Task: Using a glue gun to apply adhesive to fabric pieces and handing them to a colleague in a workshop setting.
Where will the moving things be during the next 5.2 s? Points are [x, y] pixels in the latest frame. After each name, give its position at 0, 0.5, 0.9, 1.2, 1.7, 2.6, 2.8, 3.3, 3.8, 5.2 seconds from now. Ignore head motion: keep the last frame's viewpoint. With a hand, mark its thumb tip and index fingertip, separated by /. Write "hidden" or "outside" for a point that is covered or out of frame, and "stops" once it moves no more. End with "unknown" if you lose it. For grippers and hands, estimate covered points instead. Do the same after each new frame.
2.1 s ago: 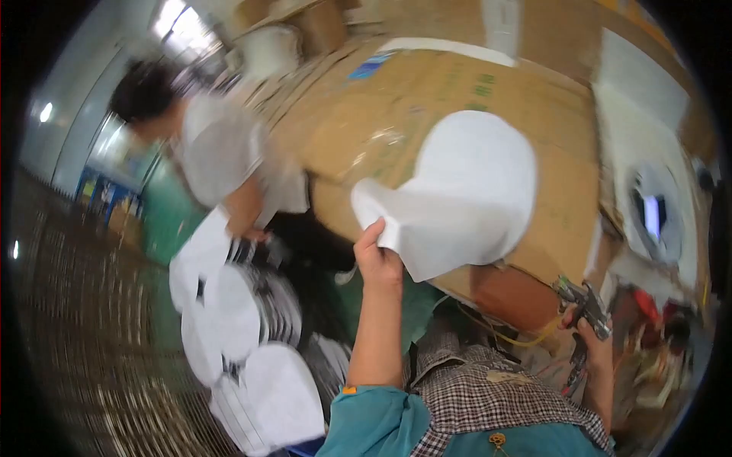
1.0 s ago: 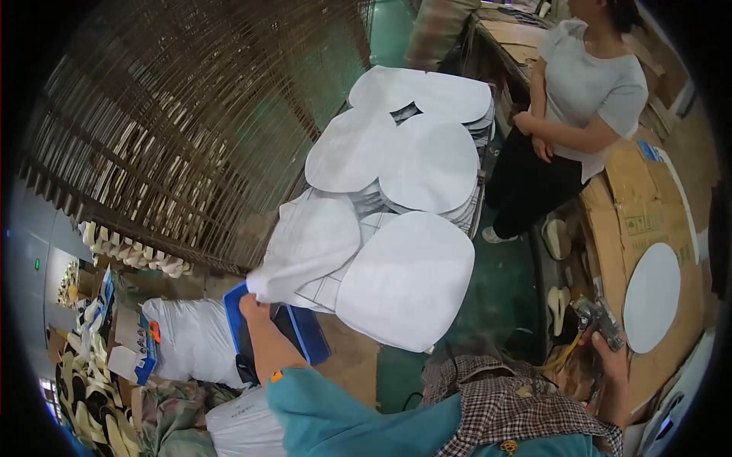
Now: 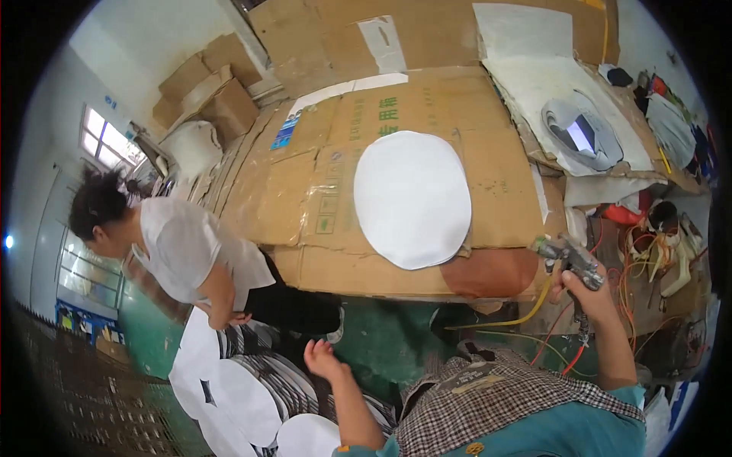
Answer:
metal glue spray gun: [573, 259] [592, 244] [585, 284] [592, 299] [594, 255] [595, 215] [586, 214] [587, 217] [603, 252] [592, 236]
white oval fabric piece: [412, 200] [412, 200] [412, 200] [412, 200] [413, 197] [413, 196] [412, 196] [382, 195] [334, 316] [204, 349]
left hand: [319, 344]/[310, 340] [380, 310]/[376, 303] [372, 325]/[368, 319] [373, 312]/[368, 307] [396, 263]/[392, 266] [403, 260]/[398, 261] [407, 263]/[398, 261] [335, 217]/[327, 201] [259, 327]/[260, 309] [361, 285]/[357, 282]
right hand: [566, 274]/[562, 251] [583, 263]/[580, 243] [578, 301]/[575, 270] [587, 319]/[581, 289] [592, 269]/[582, 244] [596, 225]/[591, 204] [586, 230]/[575, 212] [588, 227]/[576, 213] [600, 265]/[593, 239] [586, 252]/[582, 228]

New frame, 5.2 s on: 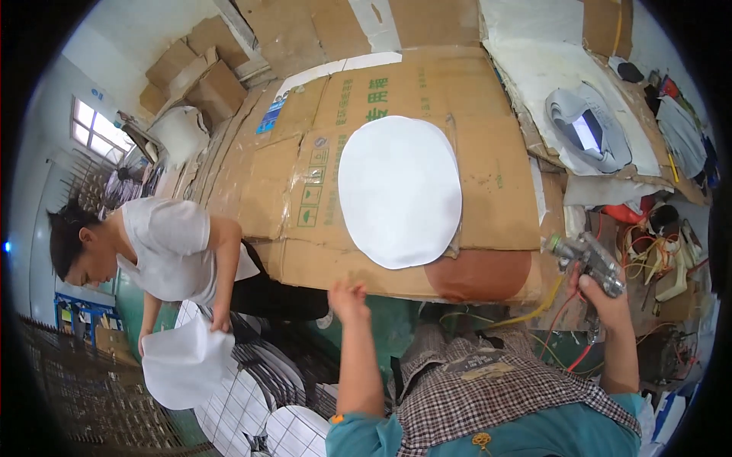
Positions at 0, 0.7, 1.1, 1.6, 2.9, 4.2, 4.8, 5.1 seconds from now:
metal glue spray gun: [591, 260] [596, 243] [579, 250] [590, 254] [581, 298] [590, 272] [585, 250] [574, 236]
white oval fabric piece: [400, 192] [399, 191] [399, 188] [370, 207] [252, 320] [174, 347] stops
left hand: [343, 282]/[340, 278] [383, 263]/[364, 260] [392, 261]/[386, 261] [284, 244]/[289, 219] [195, 340]/[191, 328] [368, 247]/[361, 243] [379, 232]/[377, 235] [385, 231]/[384, 232]
right hand: [582, 279]/[582, 248] [588, 262]/[586, 234] [571, 270]/[564, 242] [590, 270]/[579, 246] [568, 323]/[569, 285] [582, 289]/[582, 254] [584, 264]/[583, 251] [574, 250]/[571, 241]

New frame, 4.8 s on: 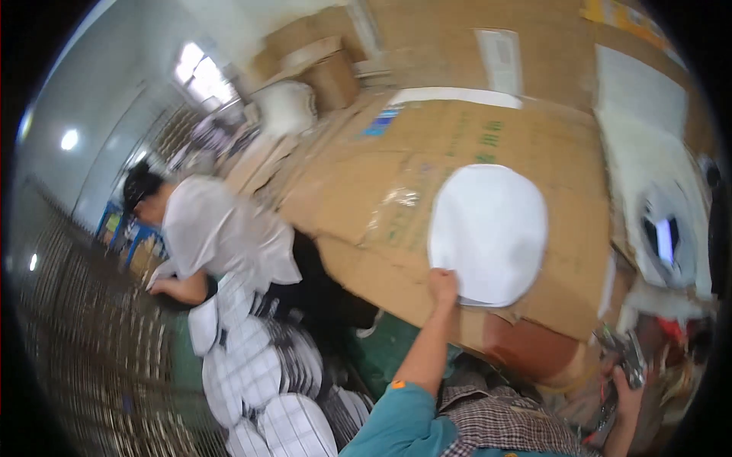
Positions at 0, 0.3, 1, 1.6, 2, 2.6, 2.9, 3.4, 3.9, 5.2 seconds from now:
metal glue spray gun: [623, 354] [619, 338] [618, 359] [596, 403] [606, 405] [572, 423] [616, 389] [625, 373] [634, 343] [569, 347]
white oval fabric piece: [487, 234] [479, 234] [424, 224] [307, 315] [308, 306] [219, 307] [219, 307] hidden hidden hidden
white oval fabric piece: hidden hidden [483, 235] [483, 235] [483, 235] [483, 235] [473, 235] [480, 237] [481, 239] [383, 293]
left hand: [448, 274]/[446, 277] [454, 275]/[452, 275] [333, 203]/[346, 178] [244, 293]/[249, 273] [252, 297]/[259, 273] [372, 287]/[368, 279] [428, 286]/[424, 278] [441, 289]/[434, 286] [438, 284]/[435, 283] [332, 260]/[333, 243]
right hand: [617, 367]/[621, 354] [614, 351]/[614, 341] [613, 372]/[615, 347] [584, 419]/[597, 383] [592, 415]/[605, 395] [555, 439]/[571, 406] [600, 404]/[617, 373] [613, 387]/[621, 360] [623, 357]/[630, 333] [566, 360]/[564, 351]

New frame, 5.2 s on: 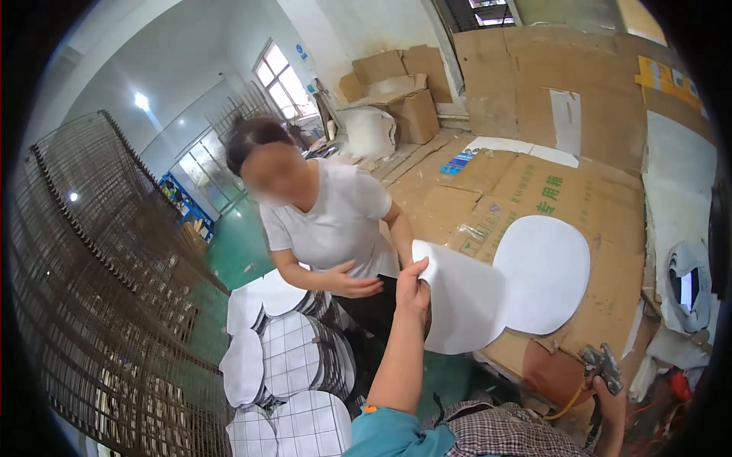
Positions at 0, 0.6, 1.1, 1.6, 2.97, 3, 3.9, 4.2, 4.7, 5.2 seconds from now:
metal glue spray gun: [603, 366] [593, 370] [617, 374] [619, 376] [609, 425] [604, 427] [613, 409] [617, 413] [624, 398] [637, 389]
white oval fabric piece: [461, 298] [419, 282] [282, 325] [282, 325] hidden hidden hidden hidden hidden hidden
left hand: [427, 261]/[428, 248] [372, 286]/[367, 270] [398, 334]/[402, 335] [408, 363]/[410, 362] [450, 331]/[451, 328] [452, 330]/[452, 327] [496, 310]/[495, 309] [498, 309]/[496, 307] [512, 323]/[508, 316] [515, 324]/[510, 314]
right hand: [599, 376]/[598, 370] [585, 384]/[588, 364] [606, 387]/[609, 371] [611, 389]/[615, 370] [595, 432]/[613, 407] [586, 436]/[605, 410] [596, 418]/[613, 395] [602, 423]/[614, 403] [610, 410]/[623, 386] [620, 400]/[634, 381]

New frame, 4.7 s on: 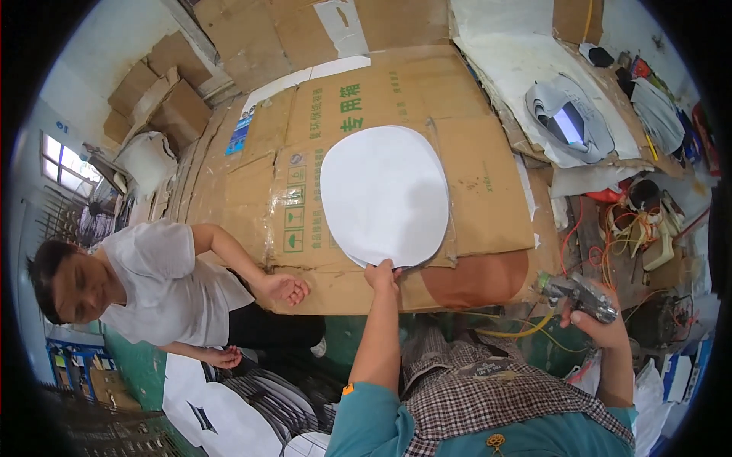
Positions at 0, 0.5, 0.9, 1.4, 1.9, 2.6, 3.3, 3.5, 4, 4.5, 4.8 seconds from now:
metal glue spray gun: [581, 295] [590, 274] [588, 289] [564, 277] [565, 300] [583, 335] [603, 325] [583, 349] [579, 330] [582, 303] [584, 301]
white oval fabric piece: [384, 197] [386, 197] [383, 196] [338, 289] [257, 328] [221, 433] hidden hidden hidden hidden hidden
left hand: [390, 260]/[380, 255] [394, 260]/[382, 253] [392, 255]/[377, 248] [281, 280]/[268, 258] [231, 368]/[214, 341] [312, 340]/[316, 337] [318, 323]/[323, 321] [321, 316]/[325, 316] [365, 263]/[361, 260] stops
right hand: [574, 317]/[571, 280] [578, 297]/[578, 265] [580, 311]/[577, 275] [567, 293]/[559, 293] [560, 316]/[552, 302] [573, 355]/[575, 316] [590, 343]/[596, 308] [572, 365]/[575, 328] [569, 352]/[568, 315] [573, 322]/[572, 288] [575, 320]/[577, 280]

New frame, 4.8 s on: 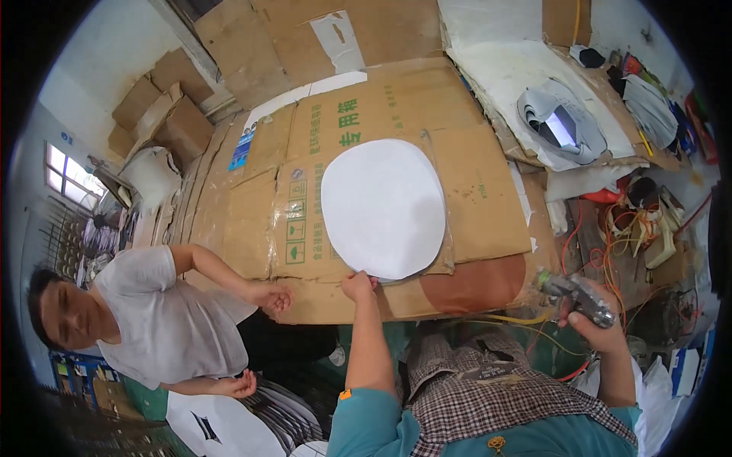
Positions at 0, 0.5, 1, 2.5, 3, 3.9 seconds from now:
metal glue spray gun: [579, 297] [595, 284] [575, 292] [599, 317] [592, 316] [593, 296]
white oval fabric piece: [383, 209] [383, 207] [342, 219] [235, 438] hidden hidden
left hand: [361, 272]/[358, 270] [370, 266]/[366, 264] [300, 249]/[293, 233] [251, 336]/[254, 329] [295, 309]/[290, 300] [364, 273]/[360, 269]
right hand: [571, 316]/[571, 277] [586, 303]/[585, 276] [571, 312]/[565, 278] [589, 335]/[594, 304] [580, 337]/[582, 308] [582, 316]/[581, 280]

